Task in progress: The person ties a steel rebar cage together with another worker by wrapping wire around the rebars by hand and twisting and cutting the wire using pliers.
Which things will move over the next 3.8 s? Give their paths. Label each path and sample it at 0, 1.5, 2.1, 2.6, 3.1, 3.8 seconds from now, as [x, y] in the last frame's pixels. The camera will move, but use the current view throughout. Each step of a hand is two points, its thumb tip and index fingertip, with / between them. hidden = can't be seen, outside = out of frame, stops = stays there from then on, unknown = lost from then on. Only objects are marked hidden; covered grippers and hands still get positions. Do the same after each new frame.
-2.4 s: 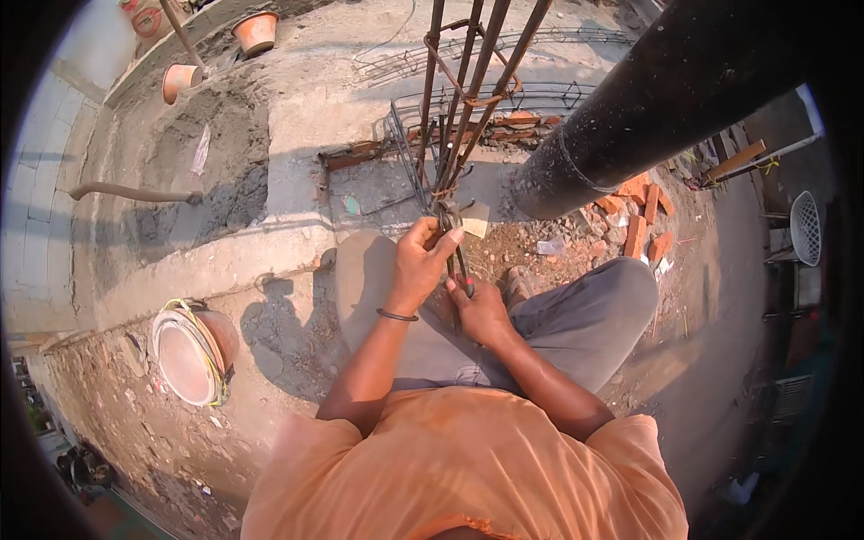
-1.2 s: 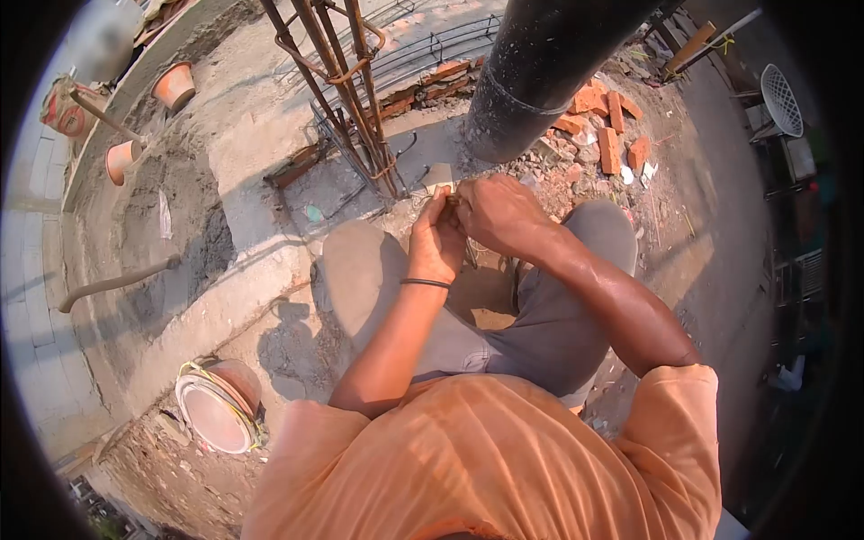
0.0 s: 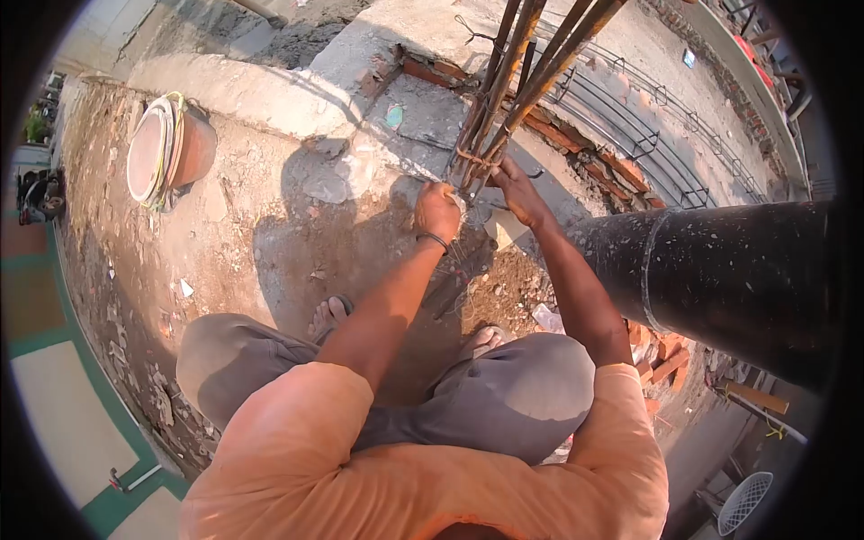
thin tie wire: [462, 223] [440, 241] [458, 224] [462, 226] [451, 236] [469, 242]
left hand: [447, 194]/[444, 184] [456, 174]/[463, 169] [466, 168]/[467, 181] [467, 166]/[462, 178] [461, 178]/[463, 179] [444, 181]/[455, 174]
right hand: [491, 166]/[484, 167] [489, 192]/[481, 179] [493, 197]/[488, 184] [485, 198]/[485, 180] [484, 178]/[482, 172] [502, 256]/[498, 252]

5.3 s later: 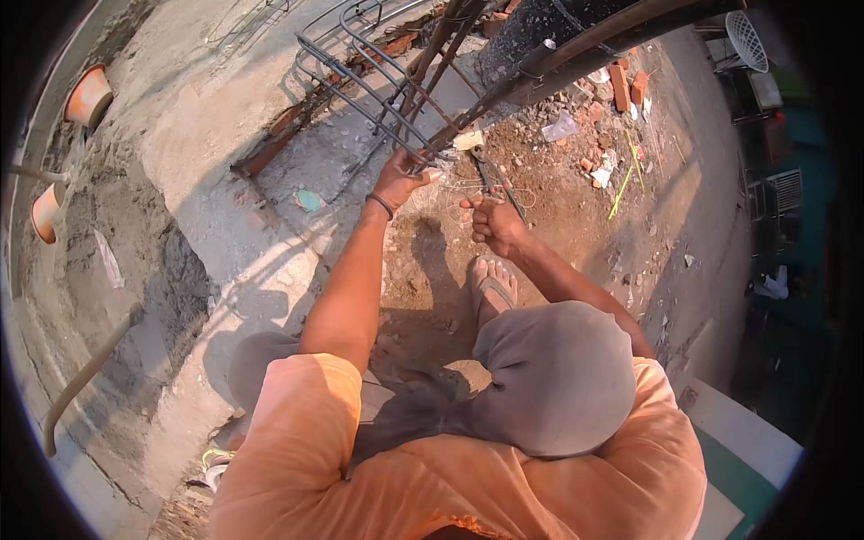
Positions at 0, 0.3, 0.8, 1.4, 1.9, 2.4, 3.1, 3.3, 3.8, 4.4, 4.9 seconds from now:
thin tie wire: [473, 189] [467, 189] [472, 187] [472, 184] [465, 163] [468, 167] [474, 194] [470, 190] [456, 164] [462, 181] [454, 169]
left hand: [436, 180]/[420, 152] [434, 173]/[424, 156] [417, 195]/[429, 202] [433, 180]/[451, 203] [437, 155]/[425, 147] [441, 166]/[431, 154] [436, 166]/[425, 157] [435, 173]/[426, 161] [408, 151]/[418, 147] [441, 179]/[429, 158] [436, 176]/[423, 172]
right hand: [474, 203]/[467, 206] [460, 209]/[451, 208] [467, 202]/[459, 206] [456, 210]/[448, 219] [463, 178]/[454, 179] [468, 177]/[459, 183] [476, 211]/[464, 216] [492, 212]/[482, 211] [465, 175]/[462, 166] [456, 188]/[449, 189] [449, 180]/[445, 183]

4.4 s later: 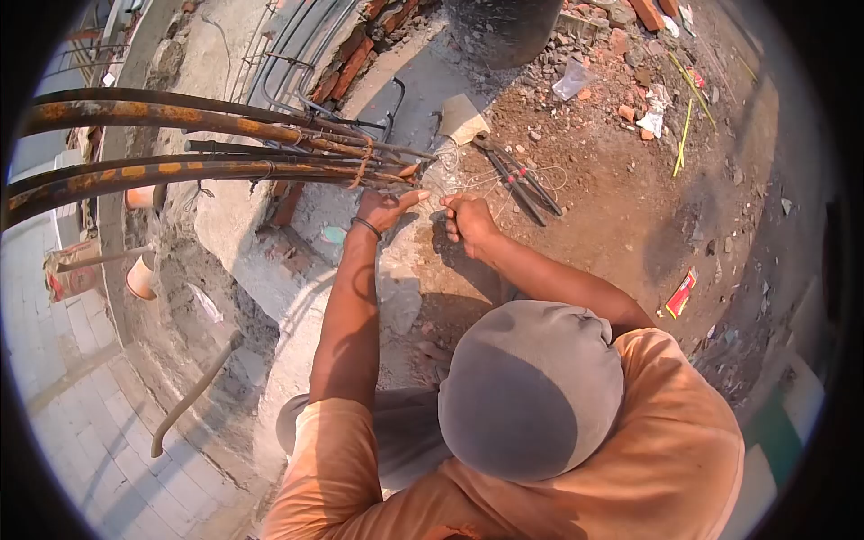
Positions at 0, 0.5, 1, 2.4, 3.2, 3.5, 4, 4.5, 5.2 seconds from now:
thin tie wire: [452, 189] [439, 179] [436, 176] [414, 187] [414, 184] [417, 193] [453, 196] [446, 195] [444, 181]
left hand: [424, 196]/[412, 175] [421, 193]/[411, 190] [418, 182]/[412, 178] [401, 192]/[395, 203] [400, 199]/[395, 191] [404, 206]/[396, 202] [410, 197]/[412, 198] [414, 195]/[411, 201] [416, 192]/[410, 195]
right hand: [446, 199]/[439, 202] [431, 196]/[430, 198] [445, 183]/[449, 183] [424, 183]/[426, 184] [425, 183]/[430, 181] [424, 203]/[430, 198] [420, 202]/[416, 197] [414, 201]/[406, 210] [462, 189]/[463, 167]

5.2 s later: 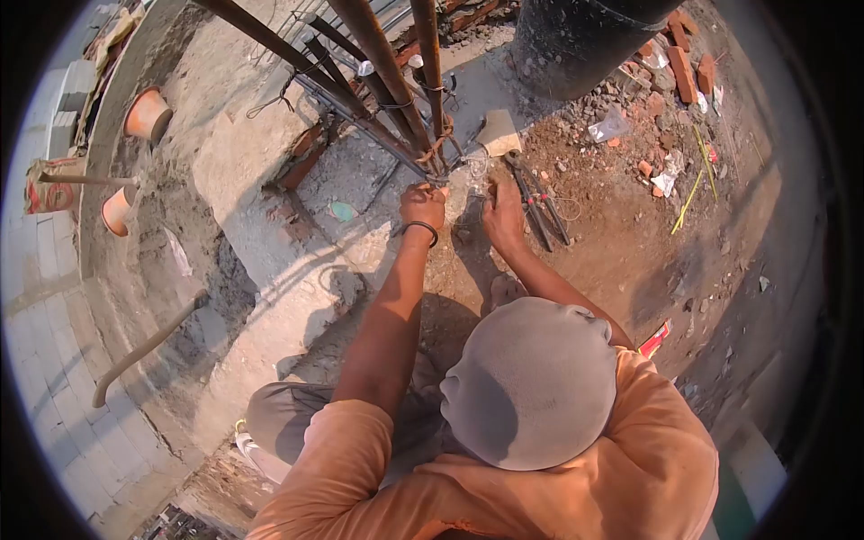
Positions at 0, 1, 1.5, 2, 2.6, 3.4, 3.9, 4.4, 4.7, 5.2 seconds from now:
black pliers with red-marked handles: [536, 200] [475, 221] [463, 223] [464, 225] [460, 245] [461, 228] [459, 233] [460, 226] [485, 247] [542, 192]
thin tie wire: [466, 186] [488, 201] [490, 209] [486, 207] [483, 216] [487, 221] [492, 220] [491, 221] [484, 217] [466, 196]
left hand: [437, 190]/[429, 191] [437, 195]/[430, 190] [438, 195]/[434, 193] [441, 212]/[438, 197] [450, 196]/[446, 201] [427, 180]/[431, 183] [432, 191]/[446, 194] [429, 181]/[430, 178] [434, 185]/[438, 181] [434, 188]/[436, 183]
right hand: [488, 198]/[494, 177] [481, 243]/[485, 244] [472, 254]/[471, 244] [471, 250]/[470, 235] [448, 253]/[443, 250] [458, 251]/[461, 251] [457, 253]/[455, 253] [461, 256]/[460, 248] [484, 265]/[479, 261] [450, 188]/[451, 187]

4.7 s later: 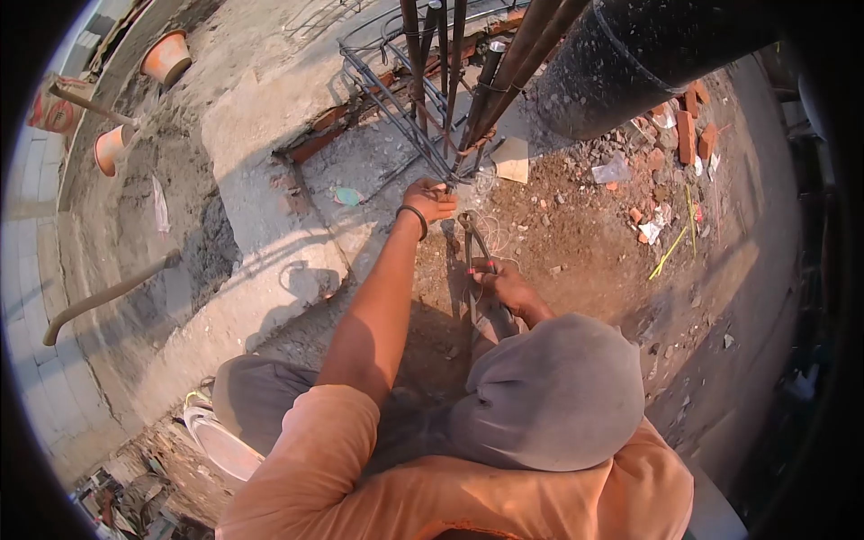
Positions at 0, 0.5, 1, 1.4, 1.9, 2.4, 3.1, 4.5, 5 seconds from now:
black pliers with red-marked handles: [478, 259] [540, 219] stops
thin tie wire: [483, 229] [471, 206] [471, 203] [489, 206] [498, 232] [498, 237] stops
left hand: [443, 190]/[447, 187] [443, 193]/[444, 189] [442, 192]/[439, 206] [434, 183]/[432, 186] [446, 195]/[442, 197] [451, 201]/[445, 201] [454, 197]/[443, 197] [422, 202]/[416, 191] [441, 197]/[439, 185]
right hand: [477, 275]/[472, 270] [459, 195]/[459, 195] [455, 183]/[458, 187] [461, 197]/[462, 192] [451, 198]/[451, 201] [440, 204]/[439, 198] stops

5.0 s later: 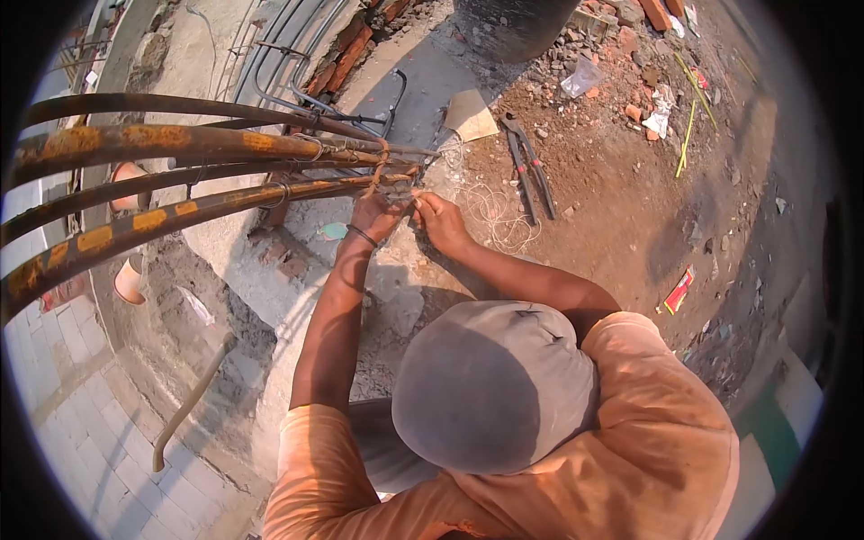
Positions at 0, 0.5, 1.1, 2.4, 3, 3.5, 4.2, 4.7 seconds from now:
black pliers with red-marked handles: [528, 165] [528, 165] [528, 165] [521, 149] [530, 206] [453, 243] [443, 230] [464, 245]
left hand: [410, 199]/[404, 187] [418, 190]/[412, 186] [406, 194]/[400, 193] [402, 182]/[409, 171] [403, 187]/[405, 171] [407, 187]/[406, 172] [404, 195]/[400, 181] [443, 195]/[444, 206]
right hand: [417, 201]/[411, 200] [411, 200]/[412, 202] [422, 191]/[412, 200] [514, 188]/[529, 159] [519, 219]/[518, 217] [458, 279]/[445, 255] [439, 264]/[444, 267] [453, 267]/[462, 251]

